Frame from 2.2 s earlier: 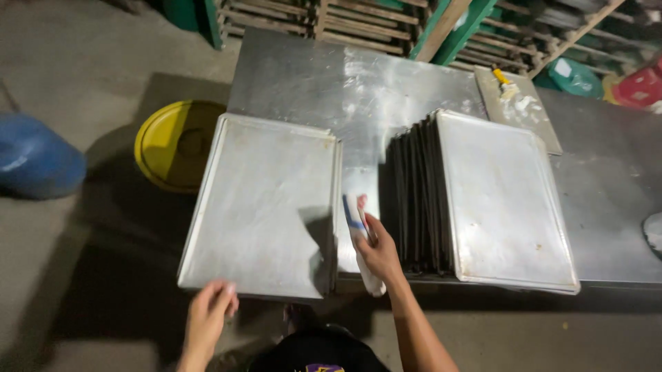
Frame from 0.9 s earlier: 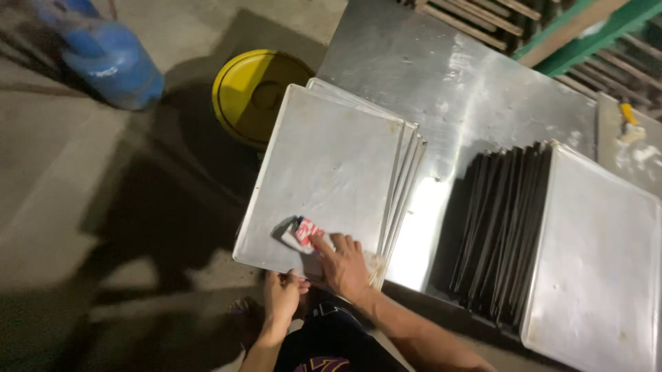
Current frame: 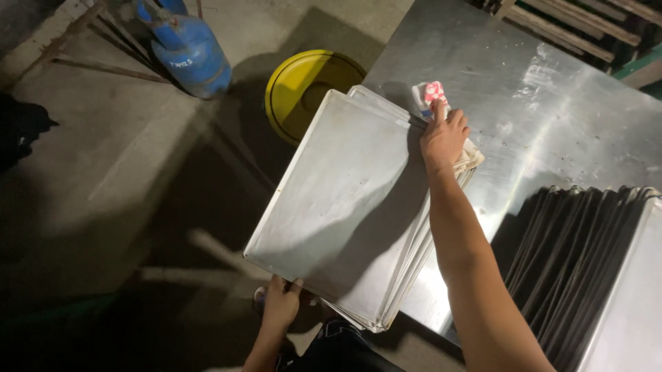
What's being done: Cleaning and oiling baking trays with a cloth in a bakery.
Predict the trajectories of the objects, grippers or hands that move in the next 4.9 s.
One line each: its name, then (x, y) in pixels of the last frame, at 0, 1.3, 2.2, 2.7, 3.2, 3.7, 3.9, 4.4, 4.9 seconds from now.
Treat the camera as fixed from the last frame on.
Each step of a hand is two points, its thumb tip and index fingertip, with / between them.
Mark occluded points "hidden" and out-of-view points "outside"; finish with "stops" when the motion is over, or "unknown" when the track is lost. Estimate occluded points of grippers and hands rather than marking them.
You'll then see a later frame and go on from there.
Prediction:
white cloth with red and blue print: (443, 122) (288, 257) (393, 132) (306, 216) (326, 343) (421, 287) (464, 231) (461, 199) (375, 174)
metal baking tray: (341, 205) (354, 228) (353, 238) (359, 224) (346, 223) (353, 223) (355, 224) (353, 220) (358, 218)
left hand: (300, 279)/(291, 264) (298, 288)/(297, 273) (291, 280)/(287, 271) (297, 279)/(294, 272) (287, 289)/(287, 272) (293, 284)/(279, 276) (292, 284)/(279, 275) (294, 281)/(276, 264) (291, 275)/(270, 254)
right hand: (430, 122)/(437, 103) (280, 262)/(273, 240) (379, 126)/(388, 113) (294, 219)/(299, 211) (313, 350)/(317, 322) (404, 282)/(416, 267) (449, 222)/(455, 217) (442, 193)/(457, 175) (374, 189)/(367, 170)

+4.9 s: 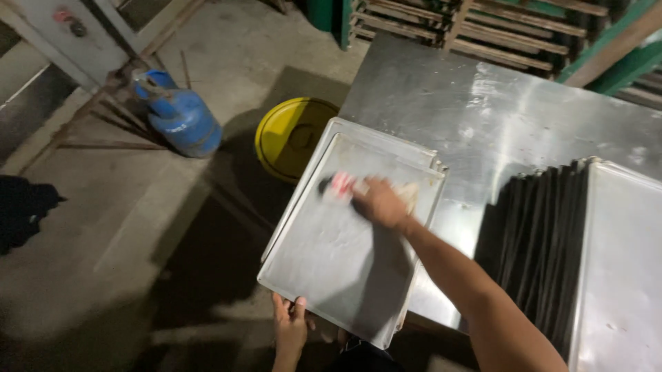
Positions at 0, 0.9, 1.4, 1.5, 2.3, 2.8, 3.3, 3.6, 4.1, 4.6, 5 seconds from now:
white cloth with red and blue print: (360, 190) (473, 200) (477, 287) (475, 309) (295, 281) (317, 263) (407, 185) (331, 230) (290, 209) (288, 212) (306, 295)
metal baking tray: (354, 234) (351, 239) (353, 241) (352, 242) (337, 225) (325, 252) (326, 255) (327, 260) (317, 260) (301, 260) (263, 245)
left hand: (302, 299)/(279, 283) (297, 299)/(288, 291) (299, 323)/(298, 309) (306, 327)/(319, 297) (290, 276)/(317, 268) (280, 311)/(304, 298) (287, 318)/(302, 300) (304, 323)/(305, 300) (289, 335)/(295, 317) (257, 311)/(275, 301) (246, 310)/(249, 288)
right hand: (362, 204)/(352, 187) (459, 201)/(458, 184) (474, 291)/(489, 271) (472, 306)/(491, 287) (299, 319)/(294, 287) (323, 287)/(316, 259) (402, 193)/(399, 172) (325, 255)/(326, 226) (294, 228)/(289, 211) (286, 232)/(283, 203) (302, 313)/(319, 274)

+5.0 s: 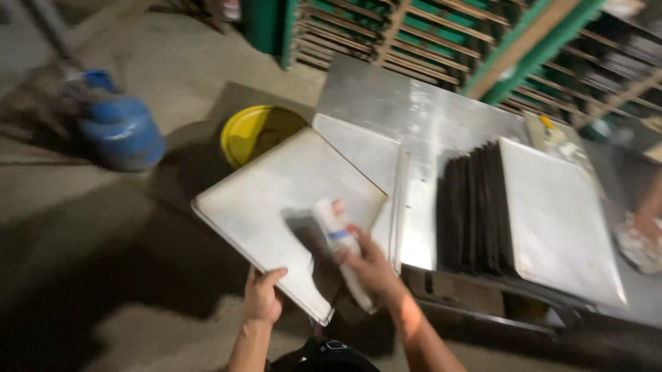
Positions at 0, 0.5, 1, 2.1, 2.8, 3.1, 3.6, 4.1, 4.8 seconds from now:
white cloth with red and blue print: (340, 244) (393, 323) (486, 352) outside (419, 265) (347, 222) (342, 238) (332, 247) (333, 150)
metal baking tray: (292, 212) (397, 212) (471, 247) (563, 216) (552, 219) stops
metal baking tray: (364, 155) (364, 155) (364, 155) (364, 155) (364, 155) (364, 155) (364, 155) (338, 189) (344, 191)
left hand: (281, 272)/(278, 254) (380, 289)/(401, 254) (414, 324)/(452, 296) (540, 282)/(550, 259) (313, 265)/(307, 266) (303, 249)/(304, 261) (311, 250)/(310, 262) (314, 259)/(316, 258) (310, 262)/(299, 270)
right hand: (342, 256)/(346, 227) (408, 280)/(408, 264) (522, 323)/(510, 311) outside (420, 273)/(424, 239) (358, 233)/(352, 214) (337, 247)/(340, 220) (329, 259)/(320, 233) (321, 150)/(323, 144)

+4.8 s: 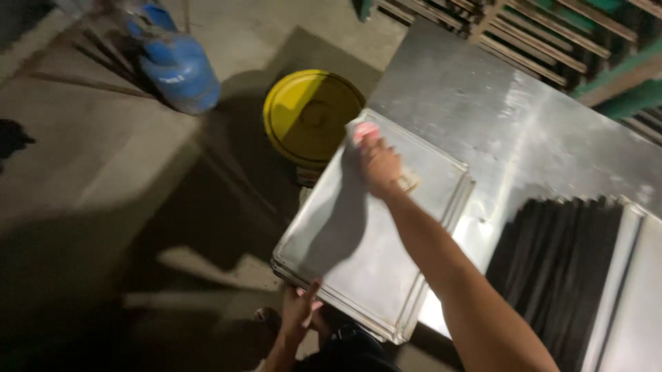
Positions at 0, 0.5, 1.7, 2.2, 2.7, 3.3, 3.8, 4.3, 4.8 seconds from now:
white cloth with red and blue print: (379, 153) (383, 147) (402, 327) (437, 222) (443, 179) (349, 270) (391, 189) (334, 231) (463, 109)
metal baking tray: (372, 219) (373, 222) (361, 209) (357, 217) (360, 209) (365, 198) (371, 213) (378, 205) (373, 206)
left hand: (316, 279)/(305, 278) (319, 276)/(307, 273) (319, 274)/(314, 274) (306, 275)/(291, 271) unknown
right hand: (364, 151)/(369, 142) (376, 140)/(377, 116) (394, 318)/(397, 286) (422, 211)/(431, 199) (433, 177)/(443, 164) (353, 278)/(347, 251) (385, 193)/(384, 172) (328, 242)/(315, 217) (456, 112)/(472, 96)

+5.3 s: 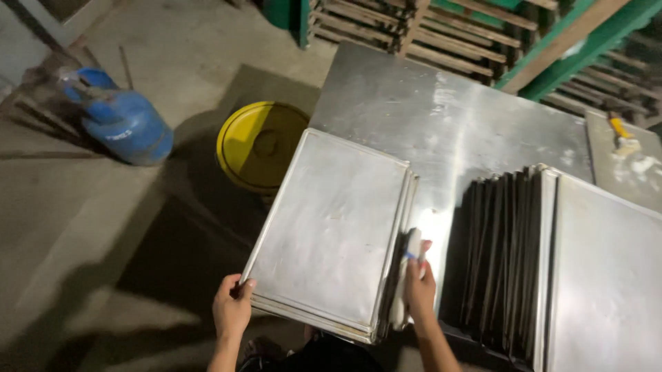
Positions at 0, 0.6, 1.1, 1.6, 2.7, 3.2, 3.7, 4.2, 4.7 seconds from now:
white cloth with red and blue print: (408, 274) (406, 314) (410, 340) (245, 302) (262, 277) (335, 175) (327, 318) outside outside
metal baking tray: (331, 225) (333, 239) (338, 222) (284, 239) (298, 245) (285, 269) (296, 226) (452, 333) (594, 334)
left hand: (253, 280)/(243, 278) (264, 310)/(257, 295) (291, 310)/(304, 296) (231, 299)/(257, 286) (273, 319)/(276, 298) (251, 335)/(250, 322) (266, 330)/(277, 311) outside outside/(405, 352)
right hand: (413, 259)/(413, 257) (409, 303)/(408, 302) (396, 350)/(408, 322) (246, 319)/(233, 286) (260, 284)/(257, 257) (317, 179)/(323, 172) (337, 326)/(337, 290) outside outside

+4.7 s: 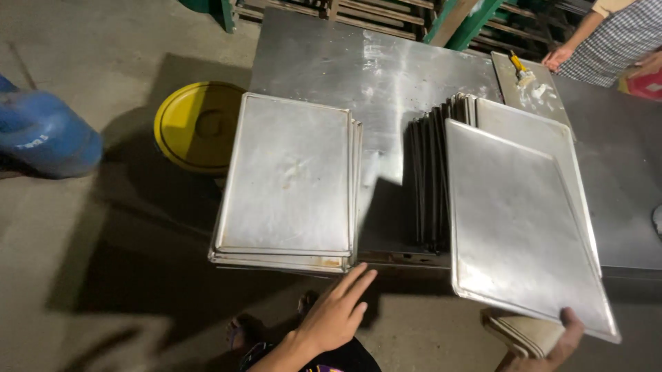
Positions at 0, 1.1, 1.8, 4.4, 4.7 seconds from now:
white cloth with red and blue print: (522, 335) (419, 236) (278, 230) (274, 224) (255, 215)
metal baking tray: (519, 222) (529, 184) (529, 184) hidden hidden
left hand: (367, 308)/(374, 273) (389, 255)/(383, 230) (280, 213)/(255, 187) (268, 198)/(242, 185) (232, 213)/(230, 199)
right hand: (562, 323)/(556, 302) (415, 275)/(424, 251) (420, 213)/(417, 191) (329, 236)/(333, 209) (262, 232)/(271, 207)

